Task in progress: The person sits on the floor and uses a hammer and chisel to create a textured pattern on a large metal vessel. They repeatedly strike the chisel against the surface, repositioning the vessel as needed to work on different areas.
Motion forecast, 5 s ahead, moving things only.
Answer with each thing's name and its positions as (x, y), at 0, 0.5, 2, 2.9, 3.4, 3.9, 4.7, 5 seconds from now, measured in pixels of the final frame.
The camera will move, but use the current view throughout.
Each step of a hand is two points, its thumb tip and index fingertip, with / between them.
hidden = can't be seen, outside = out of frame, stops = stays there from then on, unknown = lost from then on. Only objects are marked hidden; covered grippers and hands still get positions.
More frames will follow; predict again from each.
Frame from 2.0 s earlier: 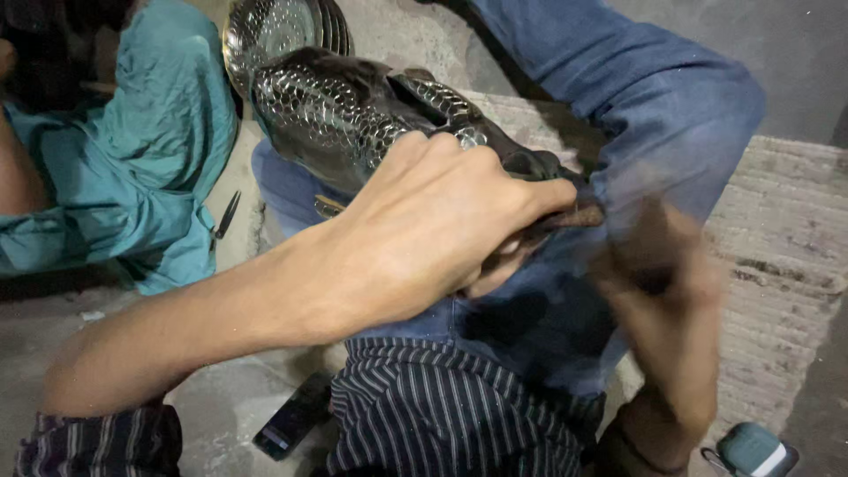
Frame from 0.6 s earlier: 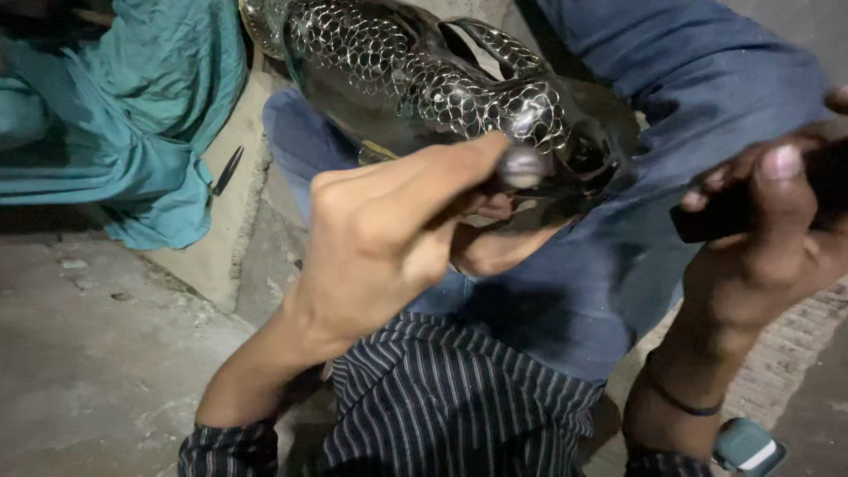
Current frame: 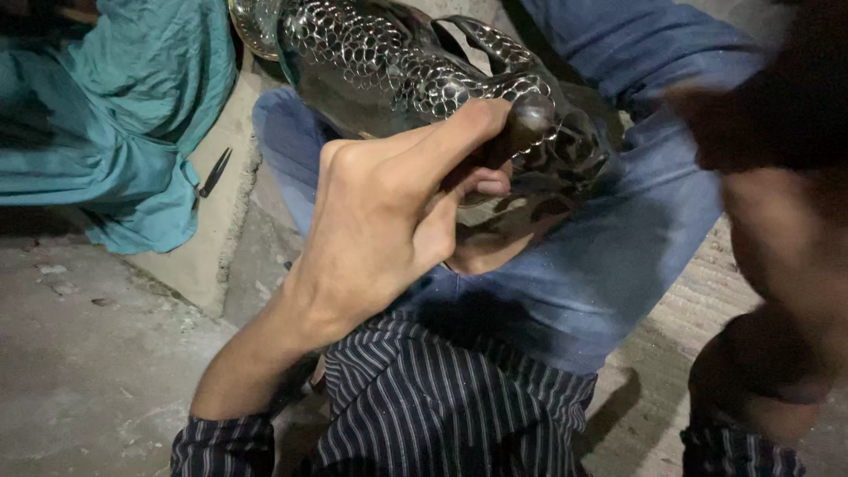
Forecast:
red-banded metal chisel: (523, 130) hidden hidden (595, 160) (594, 207) (597, 241) (511, 148) (521, 158)
flat wooden mallet: (782, 106) (551, 108) (521, 131) (796, 161) (745, 228) (673, 226) (745, 123) (654, 73)
left hand: (475, 168)/(500, 116) (478, 208)/(475, 154) (481, 213)/(475, 191) (523, 204)/(559, 164) (527, 216)/(597, 193) (576, 211)/(615, 213) (472, 180)/(499, 138) (476, 203)/(494, 154)
right hand: (689, 154)/(686, 103) (648, 131)/(625, 56) (665, 130)/(640, 7) (703, 183)/(746, 121) (645, 211)/(723, 185) (598, 235)/(672, 221) (648, 162)/(701, 88) (655, 128)/(660, 54)

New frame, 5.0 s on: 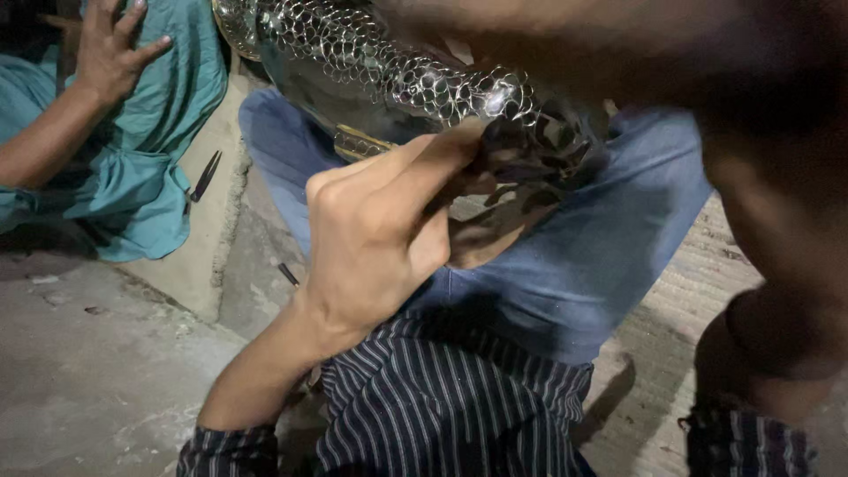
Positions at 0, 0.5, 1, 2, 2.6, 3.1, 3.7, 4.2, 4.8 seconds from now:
red-banded metal chisel: (496, 140) (458, 177) (440, 194) hidden (432, 207) (393, 217) hidden hidden hidden
flat wooden mallet: (623, 46) (439, 110) (485, 134) (429, 197) (444, 203) (427, 207) (393, 221) (399, 227) (417, 230)
left hand: (454, 189)/(467, 137) (448, 211)/(440, 165) (425, 213)/(434, 187) (416, 224)/(417, 215) (420, 219)/(428, 214) (393, 219)/(395, 214) (385, 245)/(388, 236) stops
right hand: (628, 103)/(626, 25) (615, 100)/(578, 40) (538, 151)/(510, 124) (479, 203)/(457, 187) (445, 206)/(448, 192) (412, 201)/(419, 193) (429, 220)/(418, 209) (429, 230)/(415, 217) (440, 226)/(424, 210)

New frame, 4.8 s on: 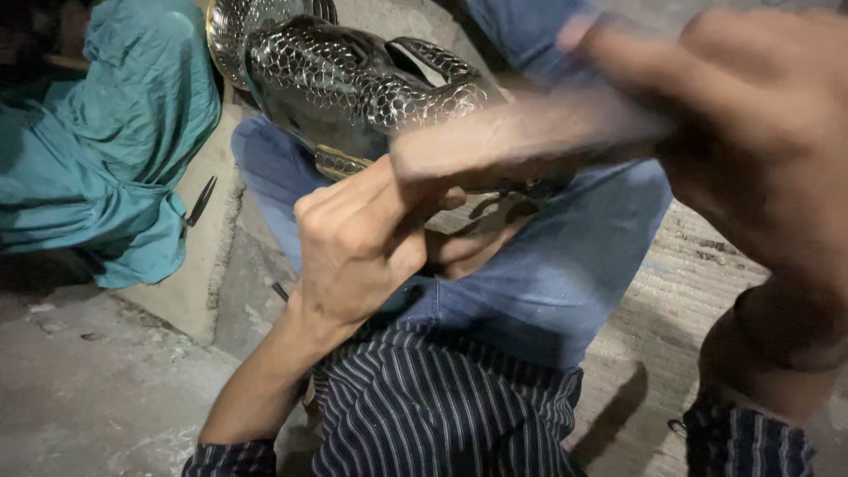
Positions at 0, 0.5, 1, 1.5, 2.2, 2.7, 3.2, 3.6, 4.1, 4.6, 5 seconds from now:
dark metal elephant figure: (391, 103) (391, 103) (391, 103) (391, 103) (391, 103) (395, 99) (409, 60) (401, 65) (379, 82) (415, 77) (410, 72)
red-banded metal chisel: hidden (156, 101) (161, 150) (142, 195) (150, 223) (196, 161) (195, 95) (192, 110) (247, 180) (314, 162) (324, 145)
flat wooden mallet: (537, 139) (672, 47) (556, 88) (455, 124) (423, 138) (439, 145) (479, 129) (445, 113) (295, 60) (390, 36) (437, 9)
left hand: (422, 203)/(443, 162) (205, 112)/(177, 100) (171, 147)/(153, 132) (153, 187)/(144, 174) (191, 217)/(158, 219) (225, 154)/(203, 164) (244, 79)/(208, 85) (226, 82)/(201, 89) (291, 171)/(250, 140) (345, 154)/(310, 124) (350, 127)/(328, 113)
right hand: (632, 113)/(597, 22) (602, 110)/(662, 33) (517, 135)/(546, 119) (428, 139)/(448, 143) (398, 154)/(419, 138) (410, 147)/(433, 145) (432, 125)/(456, 104) (400, 121)/(437, 98) (309, 85)/(276, 49) (381, 38)/outside (426, 18)/outside

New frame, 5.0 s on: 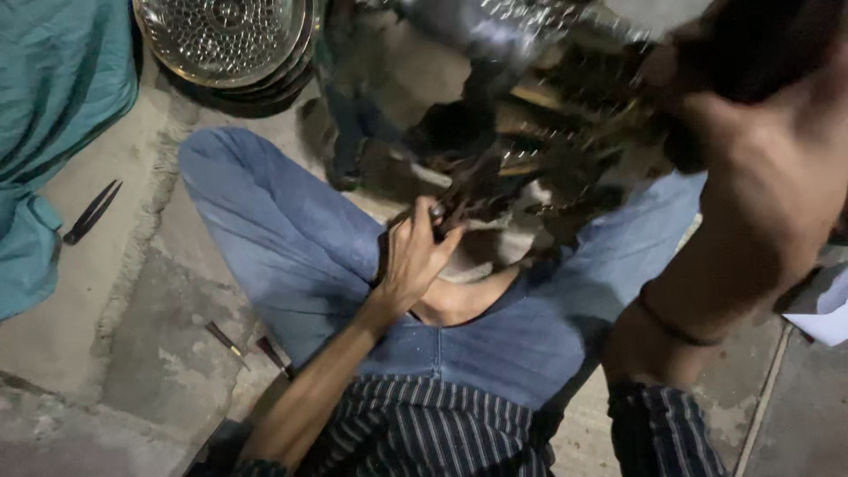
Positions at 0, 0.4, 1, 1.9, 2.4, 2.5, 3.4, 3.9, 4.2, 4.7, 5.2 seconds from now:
dark metal elephant figure: (497, 99) (494, 149) (473, 265) (483, 254) (479, 325) stops
red-banded metal chisel: (436, 215) (341, 236) (343, 247) (371, 279) (401, 229) (462, 224) (521, 212) (528, 270) (528, 278) stops
flat wooden mallet: (755, 60) (713, 213) (715, 268) (647, 321) (750, 321) (734, 335) (682, 320) (669, 318) (661, 321) (669, 318) (617, 270)
left hand: (491, 195)/(454, 165) (394, 244)/(362, 184) (316, 251)/(329, 224) (368, 288)/(381, 253) (456, 247)/(412, 219) (484, 235)/(474, 200) (521, 234)/(529, 212) (518, 281)/(544, 262) (512, 277)/(538, 264) (516, 286)/(538, 270) (513, 284)/(527, 268)
right hand: (721, 68)/(741, 22) (701, 200)/(739, 155) (650, 285)/(678, 262) (583, 334)/(609, 319) (681, 312)/(714, 317) (683, 313)/(717, 320) (672, 291)/(704, 293) (651, 279)/(674, 280) (659, 287)/(677, 290) (667, 324)/(652, 317) (626, 301)/(626, 290)

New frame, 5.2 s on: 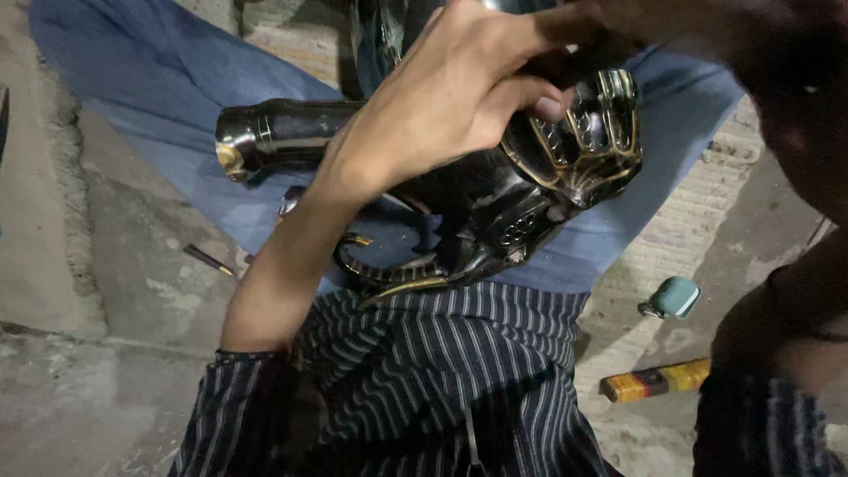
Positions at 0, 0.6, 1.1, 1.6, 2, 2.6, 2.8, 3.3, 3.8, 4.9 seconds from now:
red-banded metal chisel: (583, 61) (542, 44) (567, 72) (577, 94) (590, 102) (634, 156) (627, 164) (597, 84) (599, 66) (564, 53)
flat wooden mallet: (742, 33) (753, 40) (762, 47) (707, 61) (714, 90) (761, 209) (746, 202) (759, 201) (821, 101) outside
left hand: (553, 82)/(584, 29) (526, 75)/(539, 23) (541, 90)/(577, 43) (535, 99)/(594, 62) (540, 99)/(611, 69) (593, 159)/(661, 131) (577, 160)/(638, 139) (546, 97)/(611, 49) (557, 82)/(612, 27) (533, 85)/(562, 37)
right hand: (756, 87)/(750, 72) (721, 88)/(741, 52) (719, 83)/(764, 29) (714, 110)/(790, 40) (719, 136)/(822, 66) (647, 221)/(772, 198) (625, 227)/(727, 202) (776, 180)/(803, 173) (817, 114)/(772, 124) (695, 28)/outside

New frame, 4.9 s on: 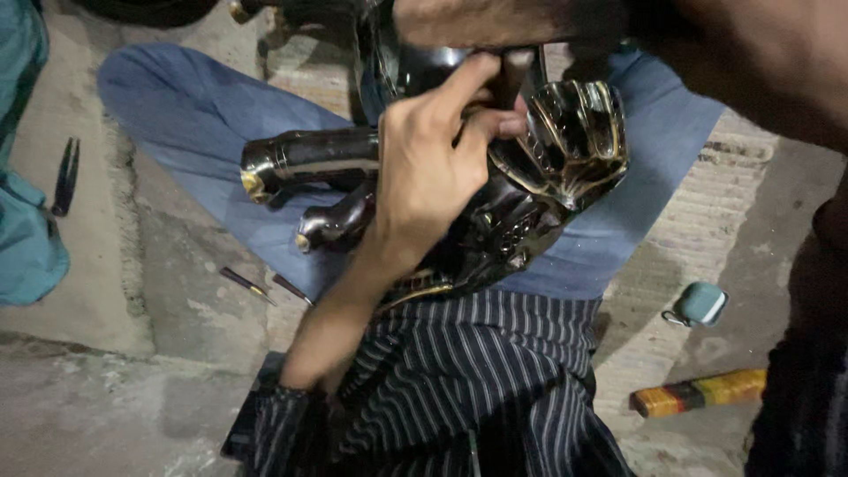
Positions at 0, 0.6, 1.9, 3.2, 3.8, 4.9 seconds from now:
red-banded metal chisel: (511, 80) (478, 118) (493, 104) (609, 169) (594, 118) (571, 120)
flat wooden mallet: (530, 21) (504, 56) (628, 54) (668, 162) (765, 324) (769, 102)
left hand: (491, 106)/(507, 68) (487, 120)/(483, 98) (480, 123)/(492, 86) (569, 166)/(625, 135) (553, 130)/(618, 91) (512, 126)/(575, 82)
right hand: (620, 51)/(600, 23) (621, 69)/(608, 36) (619, 101)/(605, 45) (638, 217)/(728, 171) (701, 275)/(776, 259) (654, 128)/(674, 67)

